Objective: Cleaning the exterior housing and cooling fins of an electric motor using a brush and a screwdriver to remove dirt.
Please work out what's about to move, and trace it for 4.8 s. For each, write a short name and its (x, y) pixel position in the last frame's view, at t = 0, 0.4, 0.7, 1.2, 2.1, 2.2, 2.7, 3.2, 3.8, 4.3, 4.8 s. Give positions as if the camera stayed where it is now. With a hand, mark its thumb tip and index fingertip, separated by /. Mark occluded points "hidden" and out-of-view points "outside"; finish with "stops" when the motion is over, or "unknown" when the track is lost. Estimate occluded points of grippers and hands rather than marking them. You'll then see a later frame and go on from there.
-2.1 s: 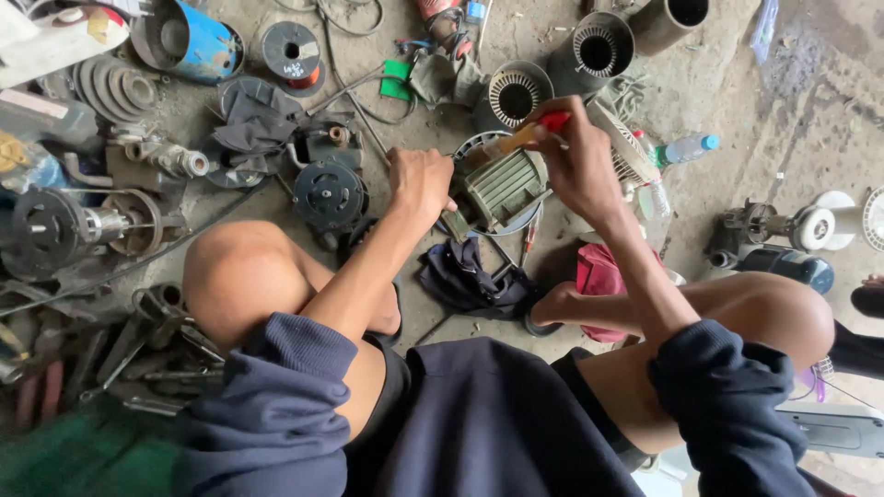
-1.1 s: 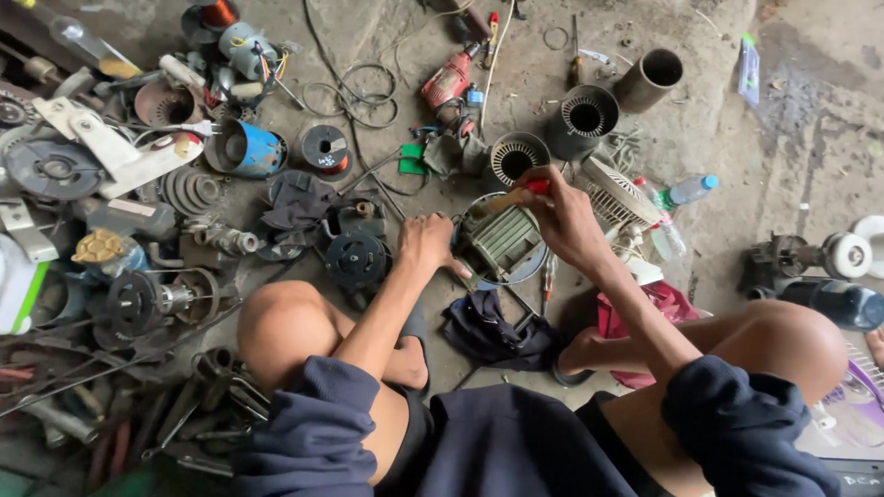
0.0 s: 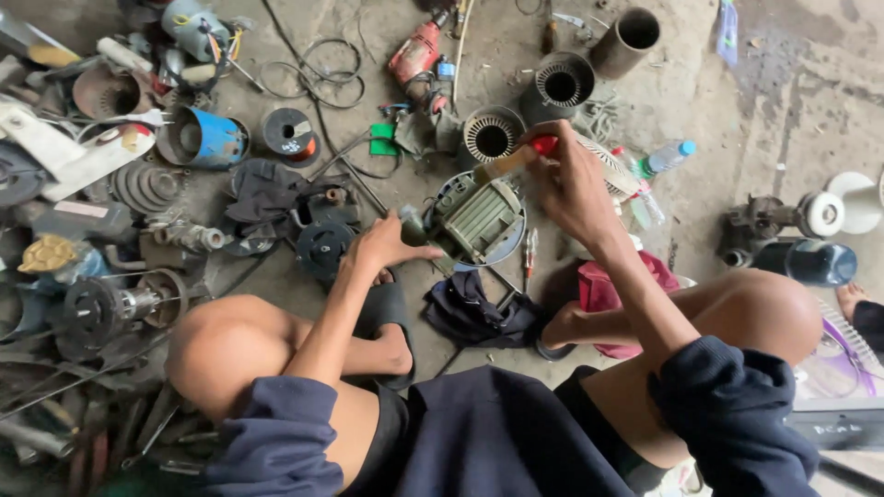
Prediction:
paintbrush with red-tipped wooden handle: (515, 160) (544, 151) (488, 202) (513, 171) (513, 207) (528, 187) (524, 199) (536, 185) (519, 197) (594, 182) (505, 202)
left hand: (441, 253)/(393, 218) (439, 254)/(388, 215) (447, 251)/(395, 211) (446, 255)/(392, 210) (448, 256)/(396, 211) (449, 260)/(394, 211) (440, 253)/(391, 208) (432, 245)/(389, 180) (459, 247)/(450, 184) (517, 205)/(502, 135) (467, 269)/(430, 180)
right hand: (526, 157)/(527, 137) (545, 158)/(544, 141) (504, 191)/(503, 177) (530, 162)/(534, 155) (524, 193)/(522, 181) (535, 177)/(535, 163) (542, 194)/(543, 167) (559, 181)/(561, 155) (531, 198)/(537, 172) (605, 180)/(614, 155) (521, 197)/(528, 169)

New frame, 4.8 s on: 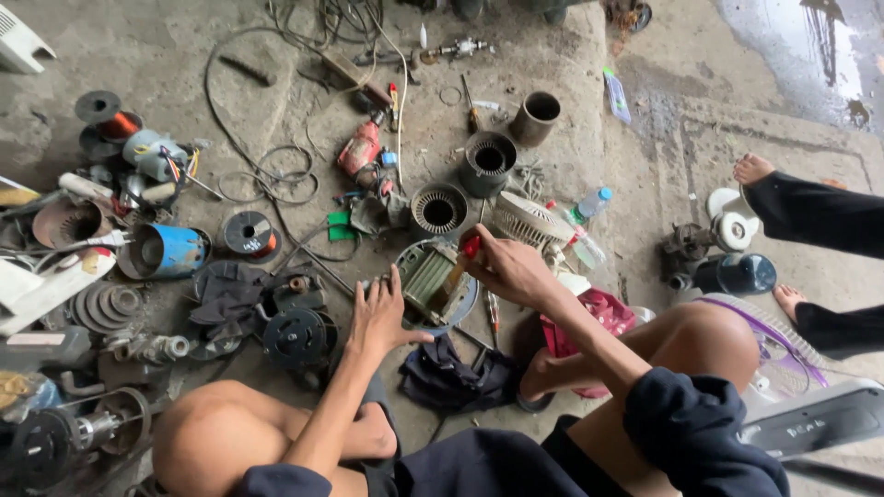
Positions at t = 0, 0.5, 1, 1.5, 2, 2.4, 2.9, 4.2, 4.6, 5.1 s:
paintbrush with red-tipped wooden handle: (456, 273) (477, 246) (458, 271) (470, 266) (475, 263) (472, 269) (483, 272) (475, 249) (467, 295) (490, 244)
green finned electric pump motor: (431, 283) (436, 285) (430, 292) (430, 290) (430, 298) (431, 294) (431, 292) (439, 292) stops
left hand: (437, 341)/(387, 265) (420, 329)/(392, 269) (406, 305)/(401, 271) (382, 287)/(389, 266) (382, 285)/(385, 285) (384, 286)/(379, 285) (401, 265)/(411, 249) (388, 286)/(393, 279) (397, 284)/(403, 274) (394, 287)/(401, 273)
right hand: (468, 266)/(469, 241) (483, 248)/(484, 221) (477, 268)/(477, 235) (491, 261)/(485, 235) (495, 259)/(484, 233) (489, 267)/(484, 244) (504, 269)/(496, 244) (491, 252)/(489, 229) (490, 286)/(485, 261) (498, 252)/(494, 231)

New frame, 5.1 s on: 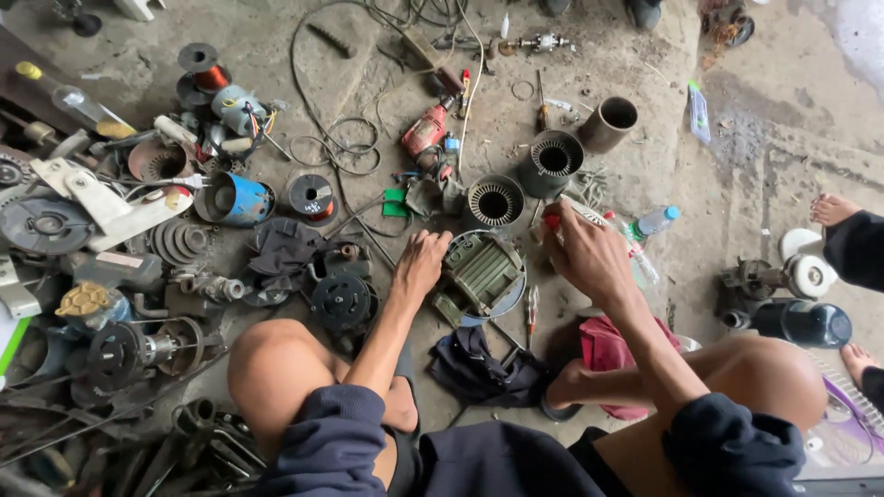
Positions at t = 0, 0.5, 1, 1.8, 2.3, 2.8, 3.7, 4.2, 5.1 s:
paintbrush with red-tipped wooden handle: (544, 225) (515, 263) (518, 238) (520, 259) (512, 272) (532, 247) (550, 218) (500, 277) (506, 253)
left hand: (435, 255)/(444, 243) (433, 253)/(443, 242) (428, 250)/(441, 241) (471, 331)/(425, 255) (461, 332)/(429, 262) (462, 334)/(427, 264) (456, 329)/(423, 263) stops
right hand: (550, 235)/(551, 213) (541, 255)/(542, 233) (541, 241)/(536, 216) (535, 251)/(538, 237) (526, 268)/(528, 249) (544, 241)/(550, 226) (565, 220)/(567, 200) (514, 275)/(520, 250) (524, 260)/(524, 231)

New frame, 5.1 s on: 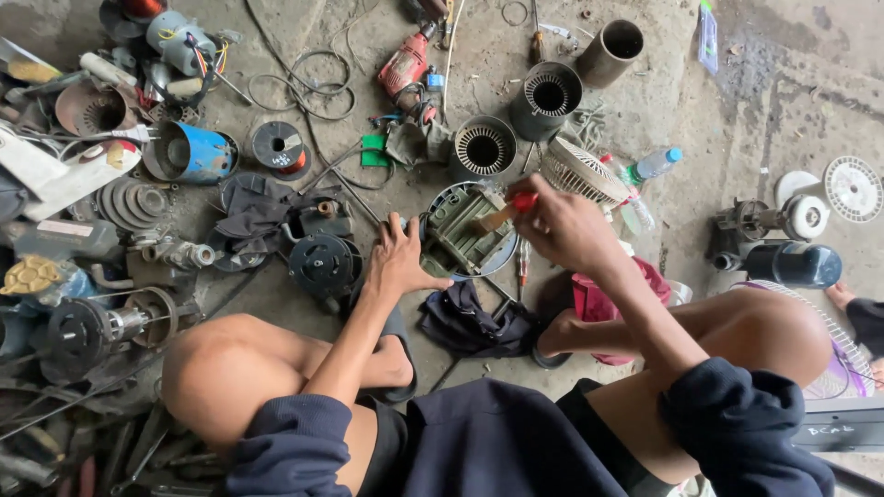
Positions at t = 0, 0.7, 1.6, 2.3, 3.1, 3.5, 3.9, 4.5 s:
paintbrush with red-tipped wooden handle: (501, 215) (538, 179) (468, 224) (555, 165) (523, 183) (527, 181) (528, 161) (477, 146)
green finned electric pump motor: (468, 231) (468, 226) (467, 228) (475, 227) (473, 223) (476, 220) (483, 218) (483, 219)
left hand: (449, 291)/(413, 225) (449, 286)/(413, 222) (454, 280)/(413, 217) (454, 281)/(417, 214) (454, 276)/(414, 213) (456, 273)/(416, 211) stops
right hand: (520, 222)/(521, 191) (545, 188)/(550, 166) (481, 211)/(493, 196) (574, 154)/(577, 140) (542, 173)/(541, 154) (546, 172)/(549, 152) (533, 151)/(537, 137) (471, 136)/(475, 125)

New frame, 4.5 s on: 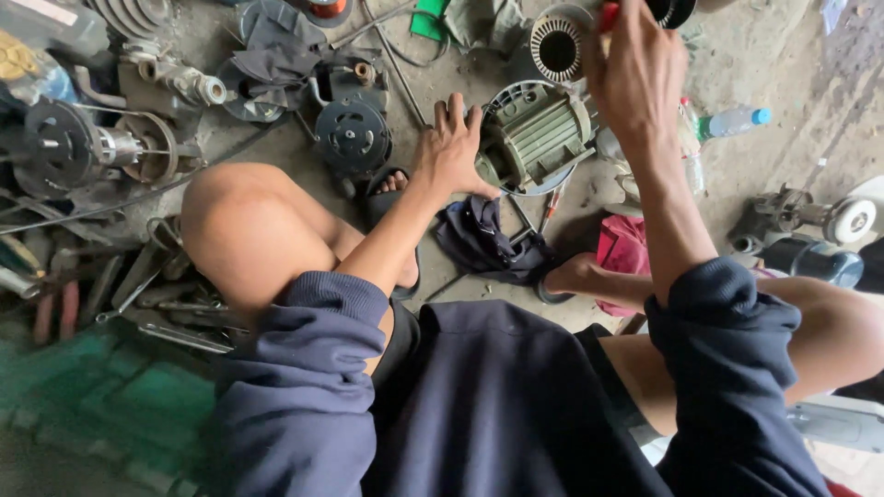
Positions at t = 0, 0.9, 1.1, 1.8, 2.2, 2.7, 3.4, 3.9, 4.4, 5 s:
paintbrush with red-tipped wooden handle: (597, 34) (579, 42) (534, 76) (613, 92) (519, 208) (521, 185) (528, 164) (525, 94) (500, 71) (509, 70)
left hand: (492, 191)/(472, 107) (494, 191)/(471, 101) (495, 189)/(471, 99) (463, 184)/(456, 73) (452, 115)/(456, 107) (452, 107)/(457, 91) (451, 111)/(447, 108) (439, 111)/(457, 94) (451, 103)/(445, 106) (441, 113)/(451, 107)
right hand: (594, 18)/(610, 3) (581, 21)/outside (546, 48)/(556, 36) (636, 96)/(628, 68) (532, 230)/(529, 207) (533, 197)/(528, 182) (541, 171)/(543, 154) (538, 96)/(536, 74) (506, 57)/(514, 56) (531, 45)/(522, 41)

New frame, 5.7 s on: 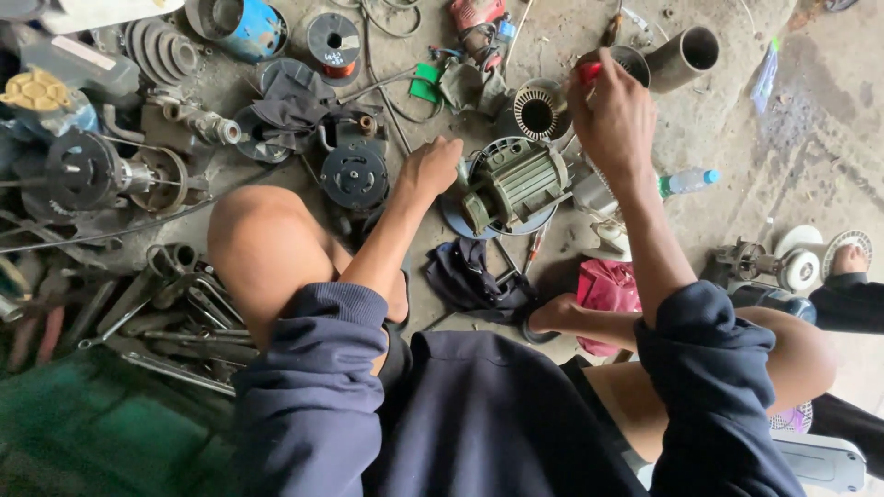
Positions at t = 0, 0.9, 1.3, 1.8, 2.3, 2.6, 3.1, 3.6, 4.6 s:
paintbrush with red-tipped wooden handle: (575, 94) (539, 117) (577, 85) (587, 89) (633, 139) (595, 155) (604, 165) (594, 215) (562, 227)
green finned electric pump motor: (519, 185) (517, 185) (515, 187) (516, 189) (507, 189) (498, 185) (484, 179) (477, 173) (476, 173)
left hand: (442, 158)/(446, 160) (440, 157)/(445, 158) (438, 162)/(441, 161) (448, 167)/(448, 167) (440, 168)/(443, 170) (435, 164)/(441, 157) (426, 160)/(432, 153) (423, 154)/(428, 146) (432, 154)/(427, 149)
right hand: (577, 70)/(589, 79) (549, 96)/(551, 99) (598, 55)/(605, 61) (609, 71)/(611, 72) (647, 106)/(654, 117) (614, 156)/(611, 147) (610, 178)/(618, 164) (600, 212)/(608, 215) (564, 235)/(569, 232)

